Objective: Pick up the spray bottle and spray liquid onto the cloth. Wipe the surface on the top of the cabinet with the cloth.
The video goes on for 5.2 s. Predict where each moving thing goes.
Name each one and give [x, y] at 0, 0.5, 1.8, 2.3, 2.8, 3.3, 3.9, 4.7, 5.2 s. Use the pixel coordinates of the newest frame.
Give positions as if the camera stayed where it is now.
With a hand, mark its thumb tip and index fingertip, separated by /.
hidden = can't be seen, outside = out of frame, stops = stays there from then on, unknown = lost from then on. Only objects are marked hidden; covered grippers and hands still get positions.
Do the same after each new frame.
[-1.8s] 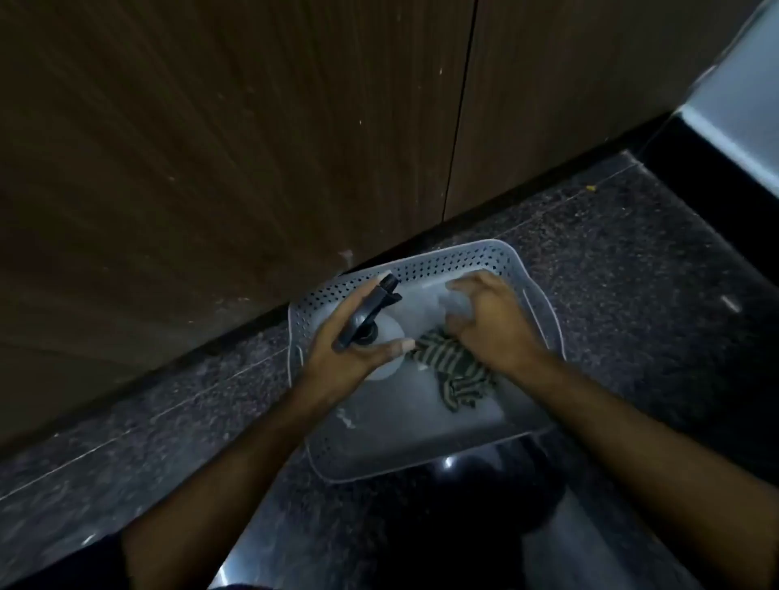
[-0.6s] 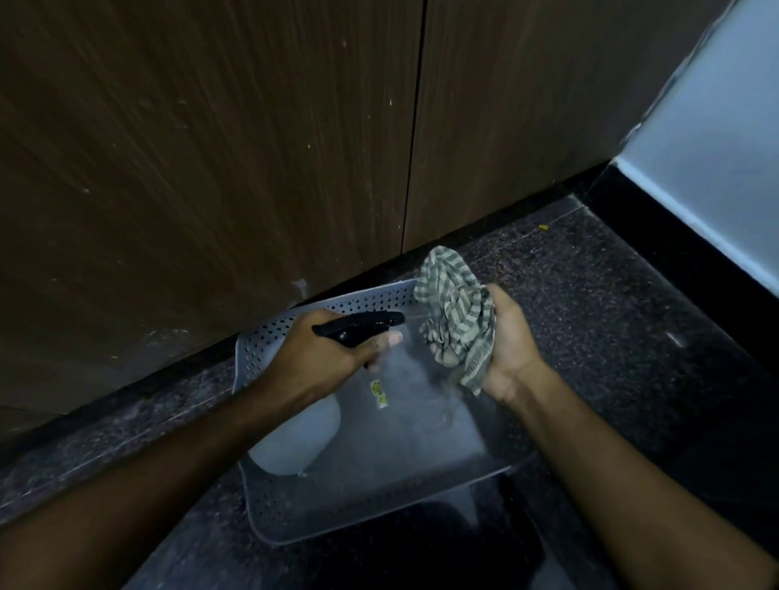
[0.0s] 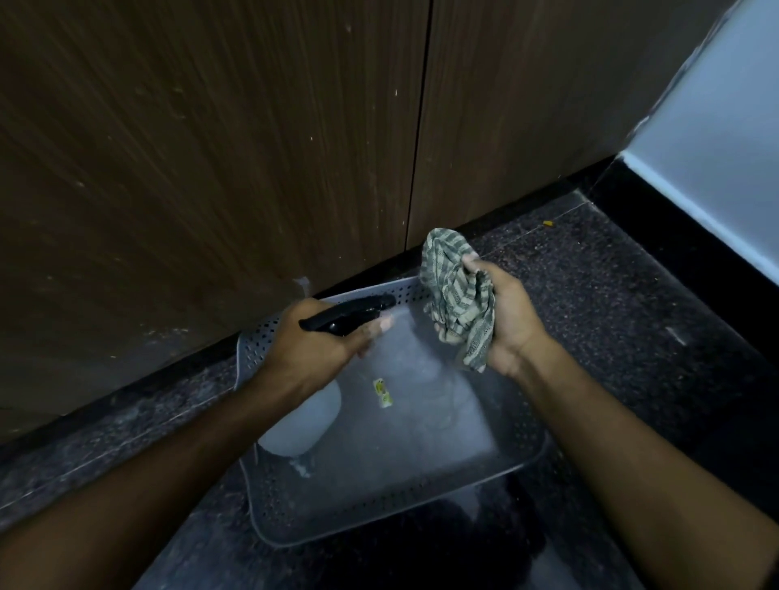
white spray bottle with black trigger: [309, 397] [312, 387] [315, 388] [333, 377] [344, 351] stops
green striped cloth: [459, 298] [452, 301] [447, 295] [454, 291] [447, 288] [630, 174] hidden hidden hidden
left hand: [389, 317]/[370, 344] [375, 292]/[361, 322] [369, 318]/[364, 335] [375, 313]/[378, 318] [315, 372]/[340, 308] [457, 194]/[497, 162] unknown
right hand: [460, 260]/[429, 269] [453, 264]/[422, 275] [451, 257]/[420, 266] [456, 254]/[425, 261] [450, 251]/[422, 256] [599, 133]/[551, 153] unknown

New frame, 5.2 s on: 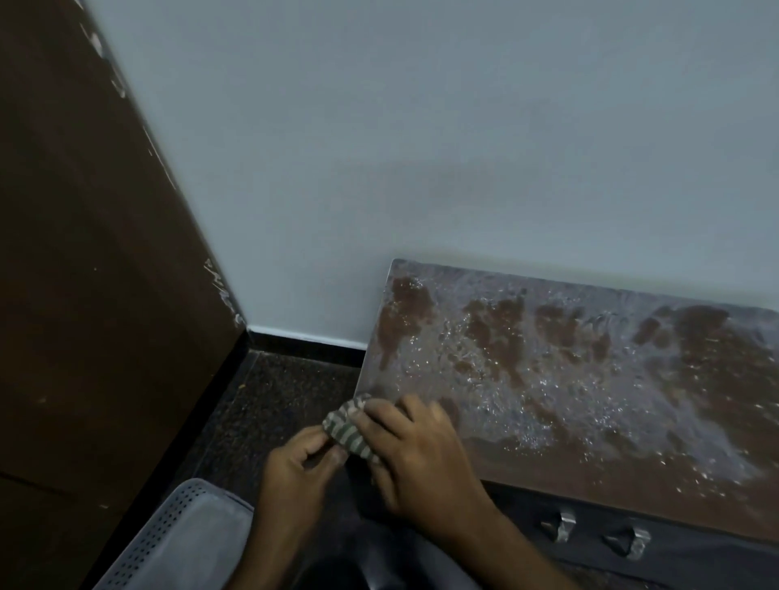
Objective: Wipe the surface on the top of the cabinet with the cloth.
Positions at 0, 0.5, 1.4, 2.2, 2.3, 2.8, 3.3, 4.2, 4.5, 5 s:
green striped cloth: [352, 428] [357, 403] [345, 431] [346, 393] [366, 409] [405, 384] [357, 397] [365, 420] [372, 332] [412, 354]
left hand: [349, 446]/[359, 432] [331, 429]/[342, 411] [322, 406]/[333, 389] [317, 394]/[333, 371] [324, 392]/[334, 366] [350, 384]/[356, 363] [337, 381]/[352, 363] [346, 385]/[359, 370] [358, 349]/[367, 339] [362, 347]/[367, 333]
right hand: [368, 457]/[352, 413] [370, 427]/[369, 391] [360, 471]/[364, 442] [348, 426]/[357, 399] [370, 454]/[375, 415] [410, 420]/[420, 390] [361, 424]/[361, 396] [378, 460]/[374, 426] [377, 337]/[379, 320] [422, 400]/[426, 374]

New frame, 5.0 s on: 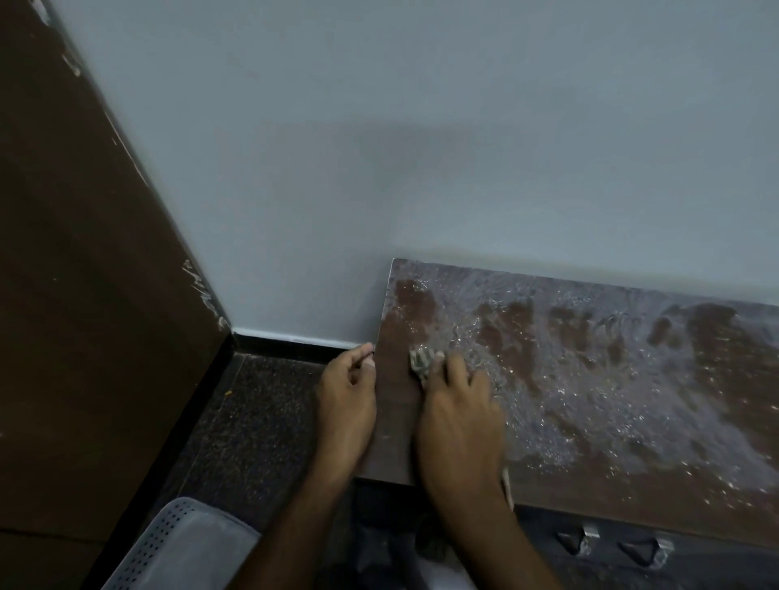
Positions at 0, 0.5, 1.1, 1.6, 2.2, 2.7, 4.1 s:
green striped cloth: [422, 365] [387, 361] [404, 301] [387, 294] [396, 372] [397, 313] [368, 424]
left hand: [368, 359]/[372, 342] [367, 344]/[376, 329] [366, 318]/[373, 304] [372, 301]/[388, 298] [369, 297]/[375, 289] [356, 308]/[370, 299] [353, 347]/[361, 339]
right hand: [435, 414]/[439, 386] [396, 391]/[395, 367] [414, 327]/[416, 322] [388, 318]/[395, 295] [394, 280]/[411, 241] [365, 425]/[382, 328] [371, 436]/[369, 391]

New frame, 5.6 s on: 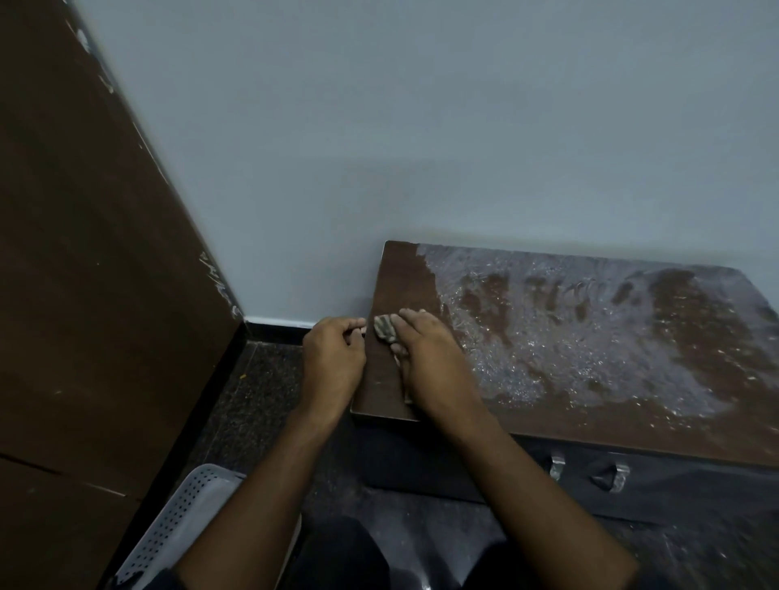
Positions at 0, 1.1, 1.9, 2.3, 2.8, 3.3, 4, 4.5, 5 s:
green striped cloth: [387, 331] [417, 244] [415, 246] [396, 350] [411, 370] [415, 364] [426, 392] [454, 380] [452, 303]
left hand: [356, 328]/[361, 317] [400, 263]/[405, 253] [383, 261]/[393, 241] [407, 271]/[420, 265] [407, 296]/[420, 291] [394, 312]/[405, 314] [416, 329]/[424, 330] [450, 318]/[455, 313] [451, 274]/[454, 251]
right hand: [400, 345]/[397, 313] [429, 252]/[426, 237] [424, 254]/[427, 232] [407, 364]/[393, 331] [414, 370]/[400, 338] [412, 355]/[407, 319] [441, 407]/[426, 368] [463, 400]/[455, 353] [457, 283]/[453, 263]

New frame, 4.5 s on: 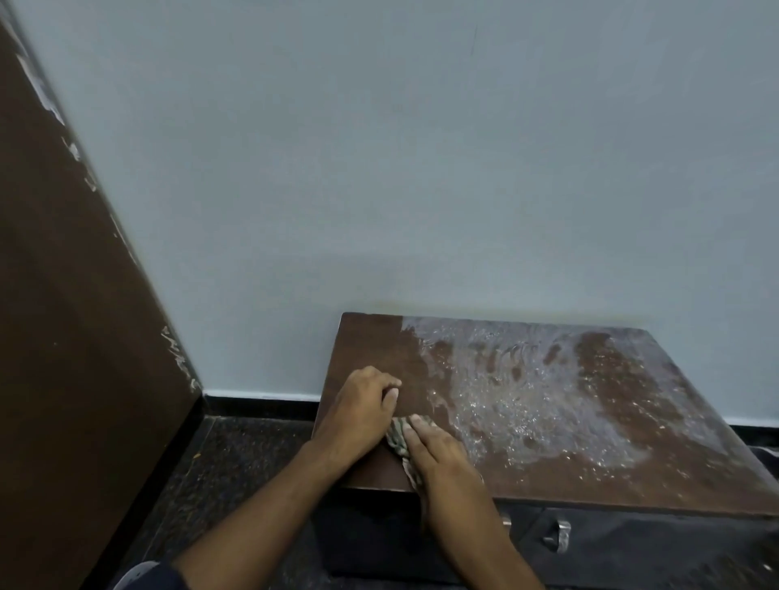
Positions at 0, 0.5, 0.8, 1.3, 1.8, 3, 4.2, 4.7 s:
green striped cloth: [402, 443] [401, 369] [398, 320] [397, 331] [398, 395] [418, 418] [428, 334] [433, 327]
left hand: [397, 383]/[402, 378] [399, 342]/[402, 321] [402, 337]/[395, 309] [392, 327]/[394, 310] [392, 331]/[400, 321] [408, 379]/[413, 374] [421, 357]/[419, 330] [417, 351]/[416, 331]
right hand: [410, 463]/[401, 416] [403, 350]/[402, 331] [406, 331]/[409, 300] [401, 335]/[403, 313] [389, 365]/[384, 346] [417, 397]/[415, 368] [438, 335]/[436, 312] [441, 333]/[437, 309]

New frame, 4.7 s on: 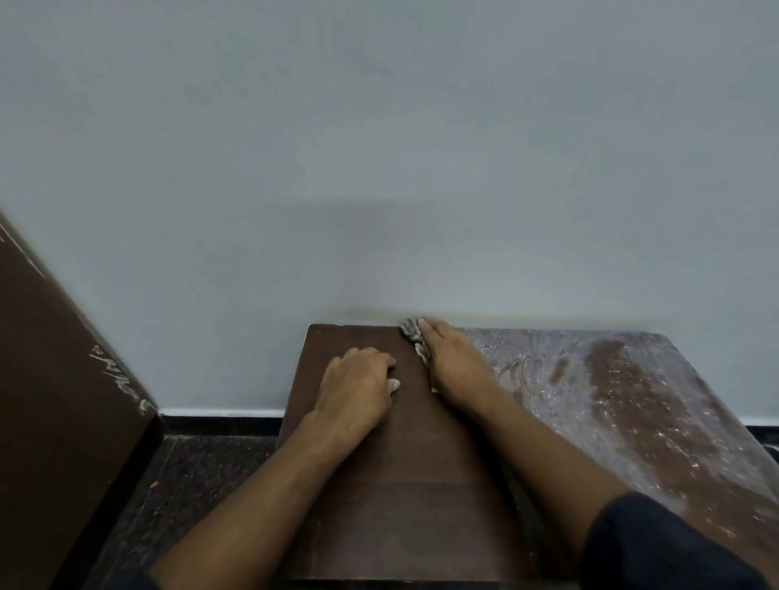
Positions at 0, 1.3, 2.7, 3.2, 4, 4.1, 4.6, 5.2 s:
green striped cloth: [417, 341] [384, 411] [395, 372] [435, 503] [463, 405] [461, 400] [447, 351] [452, 352]
left hand: [398, 376]/[396, 349] [385, 399]/[376, 399] [382, 379]/[395, 366] [426, 433]/[398, 462] [443, 423]/[453, 403] [448, 417]/[455, 393] [443, 380]/[448, 364] [431, 362]/[437, 349]
right hand: [427, 349]/[423, 317] [377, 405]/[364, 374] [396, 375]/[388, 343] [437, 496]/[425, 448] [471, 409]/[473, 369] [468, 409]/[470, 369] [456, 355]/[455, 324] [461, 358]/[454, 326]

